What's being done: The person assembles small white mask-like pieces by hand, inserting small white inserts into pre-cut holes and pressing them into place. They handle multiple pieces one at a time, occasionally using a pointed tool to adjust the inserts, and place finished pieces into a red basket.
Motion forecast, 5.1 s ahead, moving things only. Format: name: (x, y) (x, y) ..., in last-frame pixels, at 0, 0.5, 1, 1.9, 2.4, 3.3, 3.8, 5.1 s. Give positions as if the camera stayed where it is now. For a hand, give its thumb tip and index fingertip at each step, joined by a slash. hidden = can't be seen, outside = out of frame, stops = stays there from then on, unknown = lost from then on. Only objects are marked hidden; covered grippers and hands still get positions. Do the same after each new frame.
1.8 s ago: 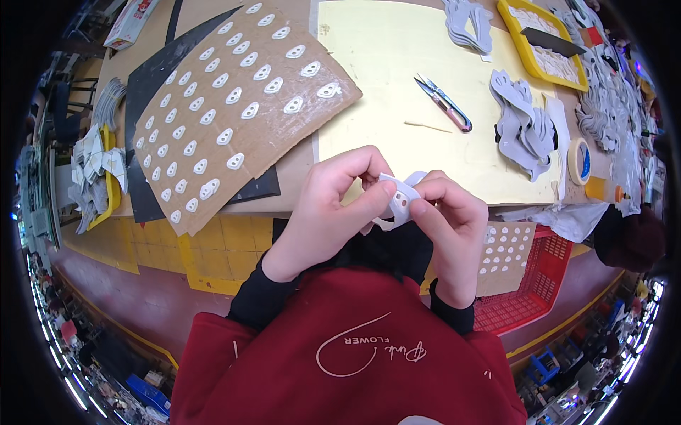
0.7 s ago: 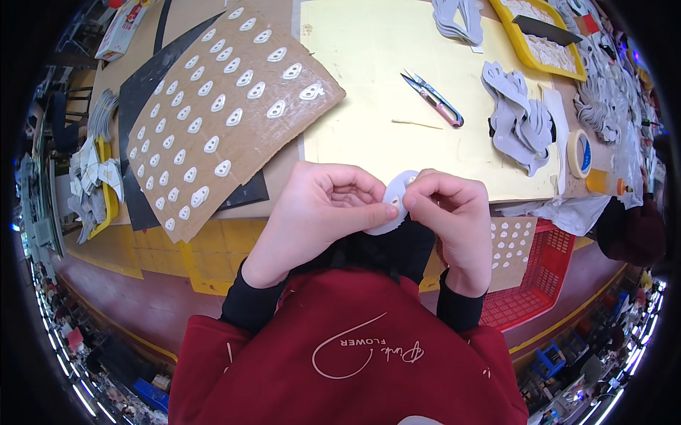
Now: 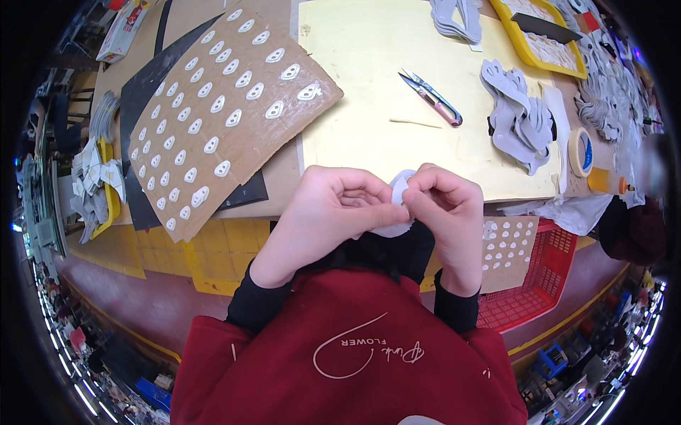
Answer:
grey U-shaped fabric piece with white inserts: (397, 202) (375, 193) (369, 167) (370, 188) (467, 111) (454, 14) hidden hidden
grey U-shaped fabric piece with cut-out holes: hidden hidden hidden hidden hidden hidden (542, 115) (398, 177)
left hand: (398, 211)/(395, 205) (377, 173)/(381, 176) (358, 132)/(363, 131) (340, 217)/(348, 205) (336, 173)/(336, 168) (344, 182)/(344, 175) (352, 197)/(353, 188) (376, 220)/(389, 211)
right hand: (403, 193)/(401, 197) (385, 192)/(382, 197) (365, 196)/(381, 167) (351, 217)/(359, 210) (474, 69)/(462, 63) (535, 136)/(541, 113) (549, 127)/(555, 112) (430, 236)/(429, 212)

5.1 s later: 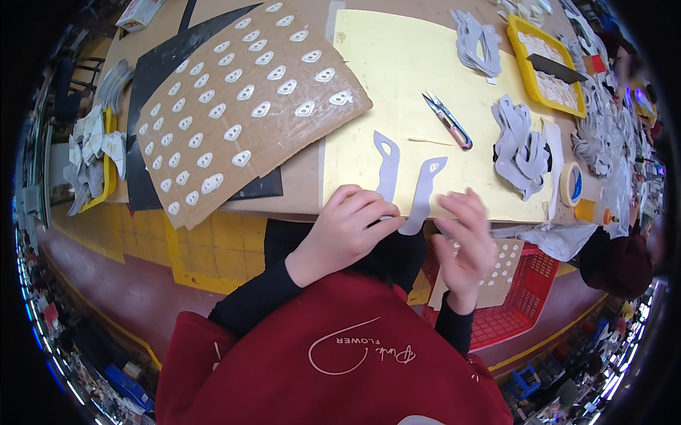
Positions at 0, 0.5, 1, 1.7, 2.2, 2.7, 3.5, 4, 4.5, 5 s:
small white two-hole insert: (242, 158) (242, 158) (242, 158) (242, 158) (242, 158) (243, 158) (346, 163) (378, 174) (388, 178) (380, 179)
thin wooden stick: (430, 141) (430, 141) (430, 141) (430, 141) (430, 141) (430, 141) (430, 139) (397, 177) (400, 175) (406, 189)
left hand: (382, 227)/(397, 220) (355, 237)/(366, 218) (243, 185)/(229, 162) (251, 171)/(240, 152) (255, 170)/(240, 149) (255, 172)/(237, 162) (332, 162)/(345, 159) (367, 167)/(374, 169) (376, 168)/(384, 182) (373, 165)/(372, 181)

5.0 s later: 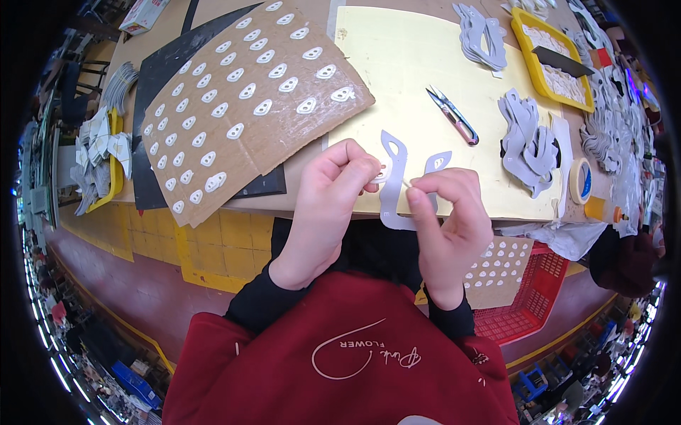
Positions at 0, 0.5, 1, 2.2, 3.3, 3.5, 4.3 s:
small white two-hole insert: (380, 175) (376, 173) (376, 180) (382, 182) (385, 194) (386, 196) (377, 194)
thin wooden stick: (409, 186) (404, 191) (387, 184) (406, 174) (399, 190) (402, 194) (391, 192)
left hand: (374, 162)/(373, 178) (370, 159)/(370, 175) (369, 162)/(367, 179) (371, 172)/(373, 189) (376, 180)/(374, 196) (376, 183)/(374, 198) (370, 178)/(368, 193)
right hand: (407, 190)/(419, 183) (399, 198)/(408, 193) (393, 192)/(397, 186) (406, 179)/(410, 174) (402, 195)/(407, 190) (401, 200)/(404, 194) (397, 198)/(403, 193)

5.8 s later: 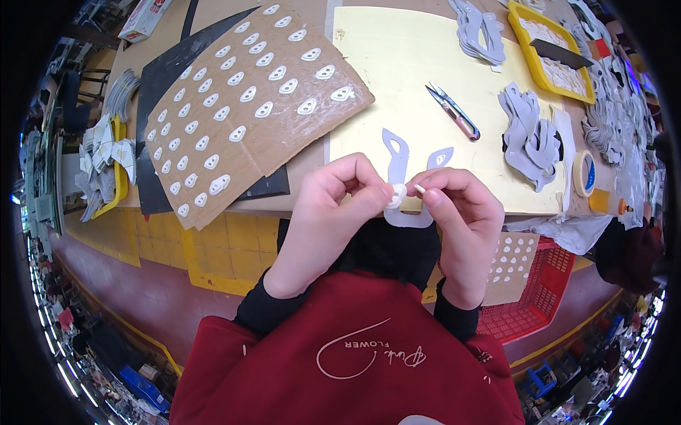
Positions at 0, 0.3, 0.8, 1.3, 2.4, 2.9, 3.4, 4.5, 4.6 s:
small white two-hole insert: (396, 195) (389, 198) (397, 195) (403, 180) (382, 181) (376, 176) (378, 179) (389, 188) (391, 189)
thin wooden stick: (420, 189) (440, 173) (408, 175) (422, 161) (399, 189) (418, 191) (405, 182) (406, 193) (408, 194)
left hand: (387, 188)/(379, 200) (382, 189)/(370, 204) (387, 186)/(382, 203) (400, 192)/(397, 182) (383, 186)/(377, 176) (382, 184)/(375, 179) (377, 182)/(373, 181) (390, 196)/(386, 179) (390, 197)/(387, 180)
right hand: (424, 196)/(421, 186) (435, 185)/(429, 179) (397, 194)/(400, 195) (407, 182)/(407, 183) (403, 200)/(407, 189) (414, 200)/(416, 189) (404, 195)/(409, 182) (414, 203)/(420, 190) (415, 205)/(422, 192)

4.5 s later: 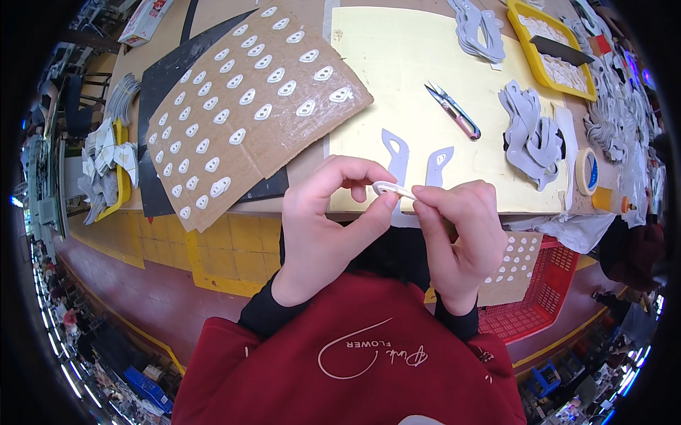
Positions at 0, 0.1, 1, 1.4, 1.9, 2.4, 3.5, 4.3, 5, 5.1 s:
grey U-shaped fabric piece with cut-out holes: (411, 184) (411, 184) (411, 184) (411, 184) (411, 184) (411, 184) (396, 183) (380, 194) (374, 188) (374, 188)
small white two-hole insert: (387, 189) (389, 190) (375, 174) (397, 183) (413, 197) (396, 210) (376, 165) stops
thin wooden stick: (404, 193) (406, 194) (449, 177) (433, 165) (419, 171) (402, 182) (489, 161) stops
left hand: (389, 197)/(384, 180) (389, 198)/(385, 181) (378, 183)/(373, 169) (394, 187)/(393, 188) (383, 187)/(393, 184) (388, 208)/(390, 217) (368, 165)/(367, 161) (363, 184)/(357, 161) (362, 177)/(363, 165) (364, 179)/(363, 167)
right hand: (413, 204)/(418, 191) (414, 206)/(420, 193) (441, 195)/(436, 186) (421, 194)/(414, 186) (423, 188)/(417, 196) (400, 206)/(405, 211) (402, 164)/(409, 143) (380, 198)/(378, 184) (386, 182)/(386, 170) (385, 184)/(385, 172)

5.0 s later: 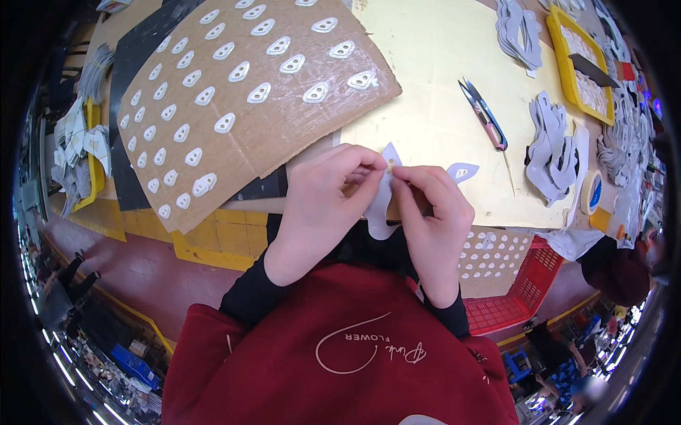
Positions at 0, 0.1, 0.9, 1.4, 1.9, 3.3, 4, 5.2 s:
left hand: (373, 176)/(375, 162) (375, 179)/(375, 165) (376, 171)/(369, 163) (375, 175)/(366, 161) (376, 175)/(369, 164) (375, 174)/(377, 147) (377, 174)/(380, 153) (372, 164)/(370, 158)

